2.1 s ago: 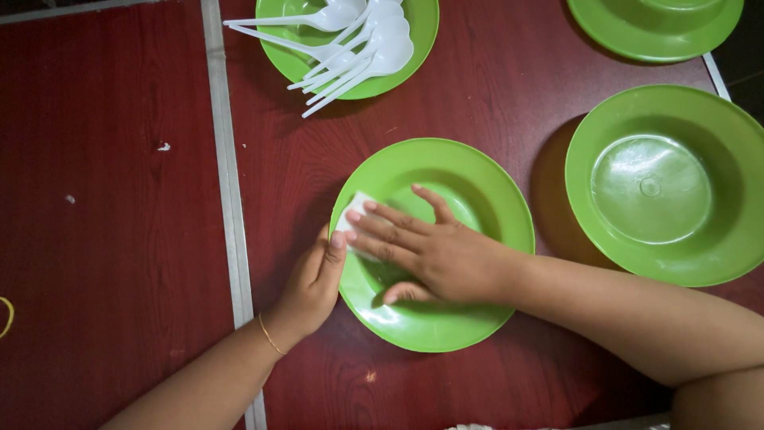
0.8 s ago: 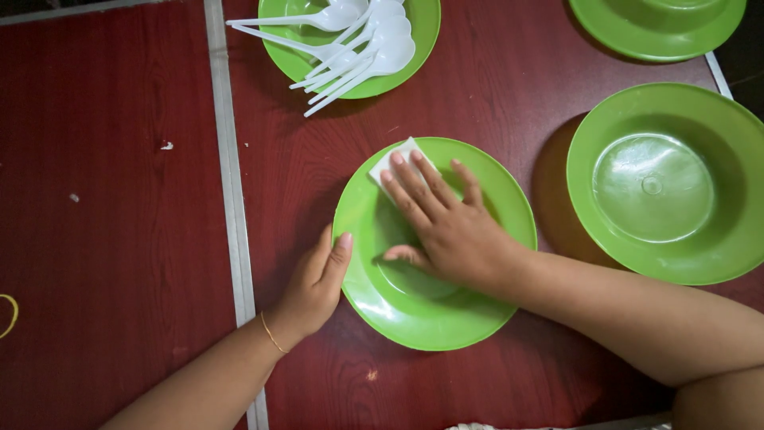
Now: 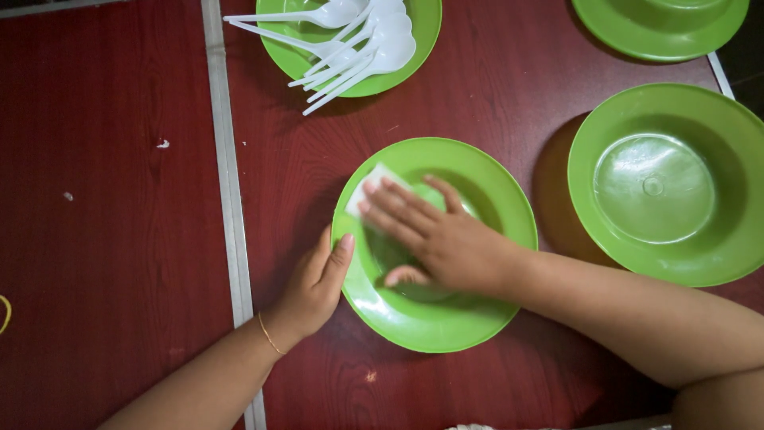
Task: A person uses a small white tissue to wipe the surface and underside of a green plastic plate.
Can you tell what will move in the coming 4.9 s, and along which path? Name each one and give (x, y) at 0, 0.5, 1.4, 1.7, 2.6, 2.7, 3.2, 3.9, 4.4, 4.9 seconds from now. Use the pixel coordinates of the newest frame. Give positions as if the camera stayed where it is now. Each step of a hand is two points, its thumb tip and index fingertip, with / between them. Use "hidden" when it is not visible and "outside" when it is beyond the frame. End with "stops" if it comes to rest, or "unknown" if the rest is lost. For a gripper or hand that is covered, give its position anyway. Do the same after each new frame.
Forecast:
folded white tissue: (377, 196) (402, 169) (374, 199) (363, 220) (375, 196) (394, 176) (362, 228) (363, 234) (403, 168) (364, 236)
right hand: (387, 286)/(363, 207) (388, 250)/(384, 175) (386, 282)/(360, 209) (389, 297)/(354, 231) (388, 283)/(364, 205) (388, 264)/(376, 183) (394, 310)/(354, 242) (396, 311)/(356, 247) (389, 247)/(386, 171) (393, 309)/(354, 249)

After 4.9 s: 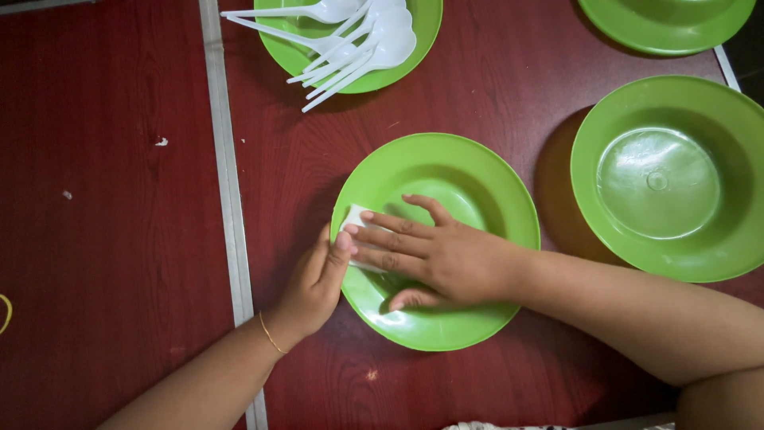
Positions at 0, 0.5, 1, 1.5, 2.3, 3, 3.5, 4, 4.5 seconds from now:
green plastic plate: (436, 241) (436, 243) (435, 242) (435, 242) (434, 242) (437, 246) (427, 271) (427, 252) (429, 253)
folded white tissue: (363, 235) (388, 180) (381, 190) (364, 240) (364, 226) (383, 186) (362, 240) (393, 181) (365, 223)
left hand: (341, 239)/(362, 228) (347, 240)/(364, 228) (345, 239)/(363, 228) (343, 240)/(361, 227) (345, 240)/(364, 221) (369, 270)/(361, 219) (328, 232)/(371, 230) (335, 236)/(358, 210) (337, 240)/(370, 222)
right hand: (392, 309)/(353, 248) (387, 264)/(371, 189) (386, 271)/(367, 199) (395, 319)/(351, 255) (393, 307)/(355, 240) (387, 273)/(368, 194) (393, 313)/(348, 253) (387, 262)/(380, 183) (387, 302)/(353, 232)

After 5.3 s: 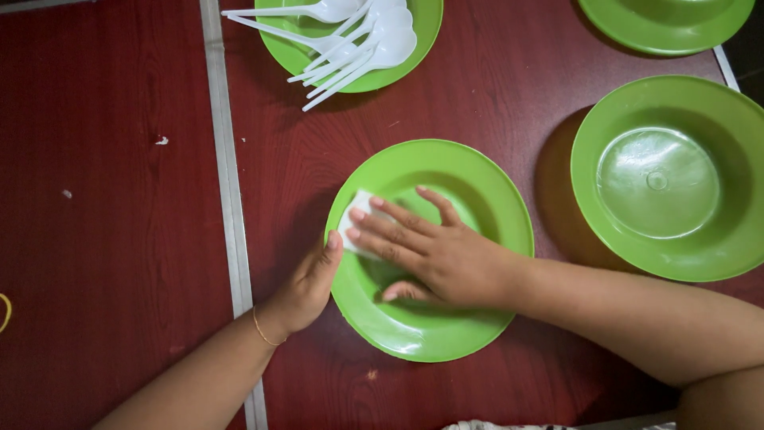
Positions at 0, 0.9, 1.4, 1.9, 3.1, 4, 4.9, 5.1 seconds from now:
folded white tissue: (365, 222) (392, 183) (364, 236) (402, 179) (402, 177) (409, 175) (407, 176) (373, 206)
left hand: (333, 237)/(372, 228) (335, 238)/(373, 223) (333, 242)/(370, 229) (333, 238)/(374, 224) (343, 244)/(368, 217) (338, 240)/(364, 211) stops
right hand: (386, 298)/(355, 231) (383, 272)/(378, 190) (391, 319)/(351, 249) (383, 264)/(387, 180) (386, 265)/(385, 179) (387, 262)/(396, 176) (383, 264)/(382, 181) (385, 297)/(359, 221)

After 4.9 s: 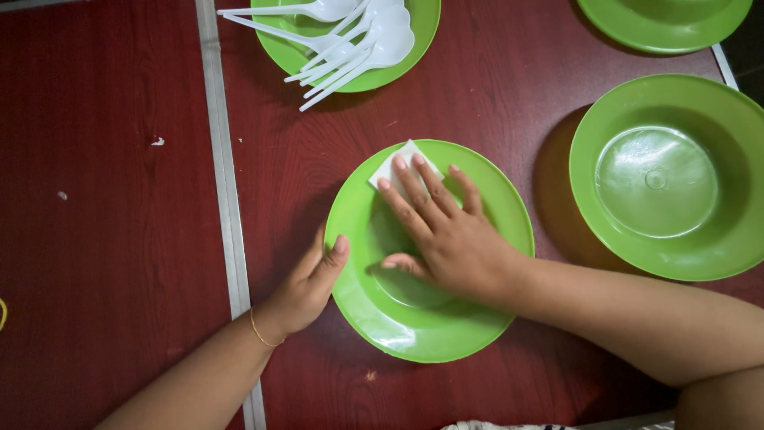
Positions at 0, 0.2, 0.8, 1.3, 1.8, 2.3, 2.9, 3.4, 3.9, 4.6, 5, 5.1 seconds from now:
green plastic plate: (430, 251) (430, 250) (430, 251) (428, 257) (428, 251) (424, 243) (424, 245) (423, 241) (429, 225) (426, 210) (404, 190) (400, 193)
folded white tissue: (406, 174) (373, 205) (415, 173) (364, 230) (366, 233) (376, 244) (376, 243) (371, 234) (367, 224) (363, 226) (379, 277) (382, 280)
left hand: (341, 242)/(361, 208) (342, 243)/(360, 209) (343, 239)/(364, 209) (344, 243)/(354, 219) (350, 240)/(355, 202) (360, 243)/(356, 208) (360, 242)/(357, 209) (353, 234)/(356, 206) (339, 233)/(358, 208) (326, 230)/(363, 219) (318, 225)/(345, 224) (317, 226)/(342, 222)
right hand: (382, 263)/(381, 180) (385, 296)/(358, 220) (385, 261)/(392, 175) (391, 314)/(352, 251) (422, 328)/(386, 277) (576, 342)/(546, 313) (594, 348)/(594, 328) (532, 344)/(555, 328) (394, 324)/(373, 262) (381, 326)/(353, 247) (386, 344)/(352, 283) (386, 345)/(354, 289)

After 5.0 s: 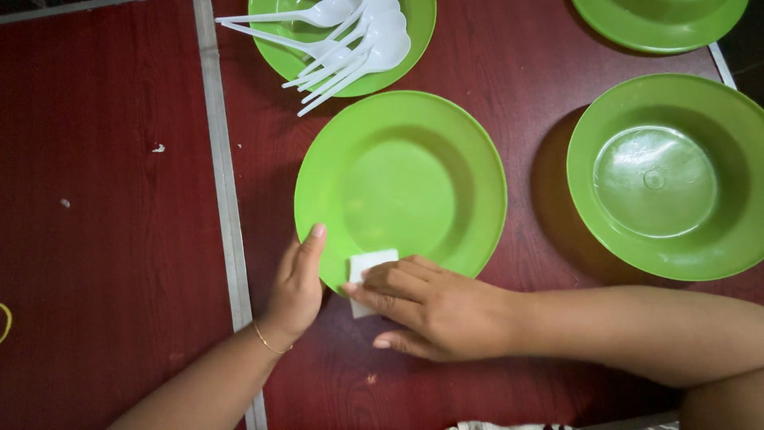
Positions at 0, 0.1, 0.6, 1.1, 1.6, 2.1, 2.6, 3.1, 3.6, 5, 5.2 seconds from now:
green plastic plate: (400, 196) (397, 199) (397, 202) (394, 199) (387, 202) (382, 199) (379, 201) stops
folded white tissue: (375, 282) (377, 285) (371, 287) (406, 291) (431, 286) (439, 281) (438, 283) (449, 266) (459, 243) (452, 255) (446, 263)
left hand: (315, 231)/(343, 230) (314, 232)/(339, 228) (314, 228)/(337, 220) (310, 225)/(333, 218) (306, 225)/(326, 216) (298, 224)/(320, 217) (295, 223)/(318, 209) (294, 222)/(316, 207) (291, 221)/(312, 205) (333, 245)/(327, 218) (320, 236)/(329, 226)
right hand: (382, 348)/(347, 288) (382, 349)/(350, 294) (382, 347)/(357, 295) (411, 350)/(392, 294) (423, 337)/(423, 291) (429, 328)/(432, 285) (428, 328)/(428, 286) (434, 306)/(440, 272) (437, 292)/(446, 245) (446, 289)/(438, 268) (434, 301)/(437, 268)

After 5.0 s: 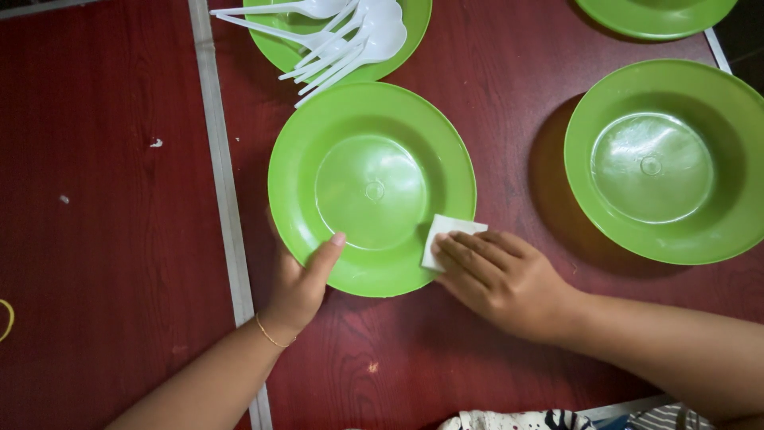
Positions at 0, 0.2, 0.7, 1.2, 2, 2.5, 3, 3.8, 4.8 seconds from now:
green plastic plate: (372, 190) (373, 190) (372, 192) (375, 194) (383, 184) (368, 177) (369, 180) (371, 186) (410, 171)
folded white tissue: (454, 245) (447, 253) (452, 243) (462, 227) (438, 257) (444, 243) (430, 263) (456, 216) (556, 234)
left hand: (333, 238)/(326, 210) (319, 229)/(329, 218) (310, 223)/(324, 213) (309, 222)/(324, 210) (342, 251)/(355, 245) (319, 230)/(334, 232) (315, 227)/(331, 228) (315, 226)/(332, 225) (280, 209)/(322, 186)
right hand: (448, 279)/(440, 258) (436, 291)/(439, 258) (435, 293)/(443, 245) (450, 272)/(450, 230) (434, 296)/(432, 267) (432, 289)/(435, 248) (433, 305)/(421, 265) (457, 261)/(450, 219) (519, 240)/(505, 219)

